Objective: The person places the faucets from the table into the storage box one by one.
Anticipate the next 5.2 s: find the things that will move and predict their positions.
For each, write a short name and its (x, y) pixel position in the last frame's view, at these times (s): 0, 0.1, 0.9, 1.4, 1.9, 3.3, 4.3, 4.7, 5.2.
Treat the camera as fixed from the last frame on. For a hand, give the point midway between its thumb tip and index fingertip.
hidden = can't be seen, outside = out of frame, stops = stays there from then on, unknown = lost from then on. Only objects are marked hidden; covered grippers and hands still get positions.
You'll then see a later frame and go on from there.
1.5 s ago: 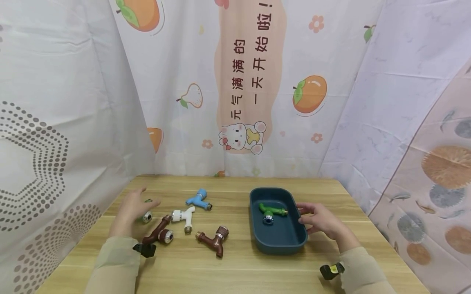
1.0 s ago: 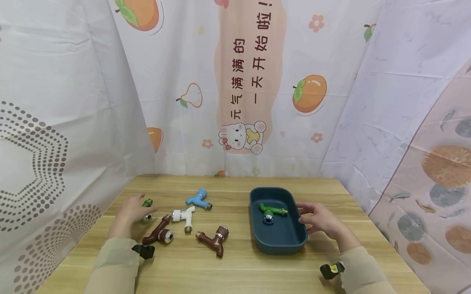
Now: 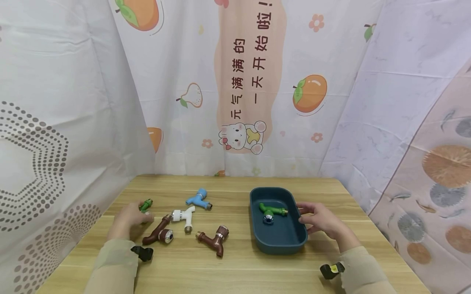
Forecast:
green faucet: (144, 209) (144, 209) (143, 207) (144, 203) (146, 200) (173, 186) (201, 177) (216, 176) (232, 175)
left hand: (142, 212) (142, 212) (141, 211) (142, 206) (145, 204) (174, 189) (204, 180) (220, 180) (237, 179)

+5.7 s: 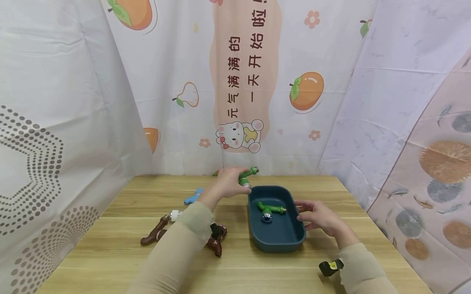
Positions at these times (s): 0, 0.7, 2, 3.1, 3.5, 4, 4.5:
green faucet: (245, 176) (262, 184) (272, 197) (273, 201) stops
left hand: (250, 181) (267, 189) (275, 204) (274, 197) (269, 191) (266, 187) (261, 182)

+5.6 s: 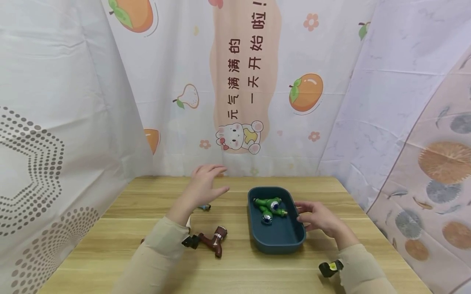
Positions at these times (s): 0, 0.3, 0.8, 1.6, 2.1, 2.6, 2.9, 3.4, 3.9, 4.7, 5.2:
brown faucet: (143, 241) (143, 241) (143, 241) (143, 241) (143, 241) (143, 241) (143, 241) (153, 235) stops
left hand: (226, 179) (216, 181) (199, 183) (176, 192) (169, 204) (165, 216) (164, 222) (164, 231) (163, 233) stops

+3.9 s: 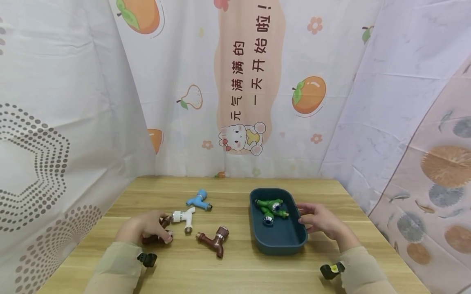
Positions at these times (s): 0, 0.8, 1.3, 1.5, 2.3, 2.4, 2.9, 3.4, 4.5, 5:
brown faucet: (160, 232) (160, 231) (160, 229) (160, 228) (163, 214) (163, 212) (166, 204) (169, 199) (180, 194) (191, 191)
left hand: (165, 232) (163, 232) (163, 233) (163, 233) (163, 219) (163, 217) (166, 208) (169, 201) (181, 194) (191, 191)

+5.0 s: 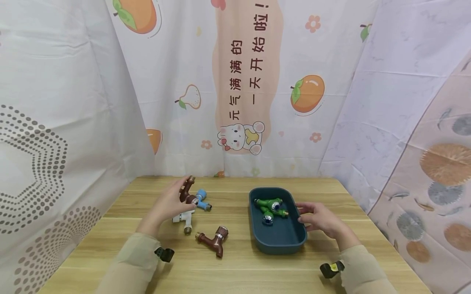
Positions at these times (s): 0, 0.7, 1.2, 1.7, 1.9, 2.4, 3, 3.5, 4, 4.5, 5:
brown faucet: (186, 192) (204, 189) (214, 189) (221, 188) (224, 188) (232, 187) (242, 187) (250, 187) (257, 188) (261, 191) (265, 195)
left hand: (190, 191) (208, 188) (217, 188) (225, 188) (229, 188) (237, 188) (248, 187) (255, 187) (263, 188) (267, 191) (270, 196)

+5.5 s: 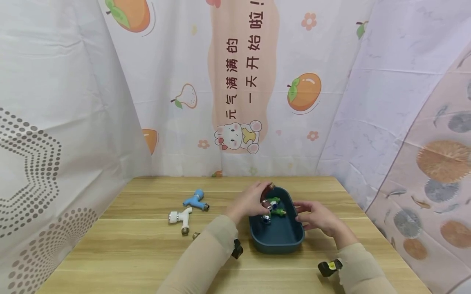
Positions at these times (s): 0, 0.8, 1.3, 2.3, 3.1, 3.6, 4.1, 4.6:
brown faucet: (265, 197) (256, 209) stops
left hand: (271, 199) (268, 197) (265, 195) (248, 186) (226, 185) (213, 183) (201, 181) (191, 183)

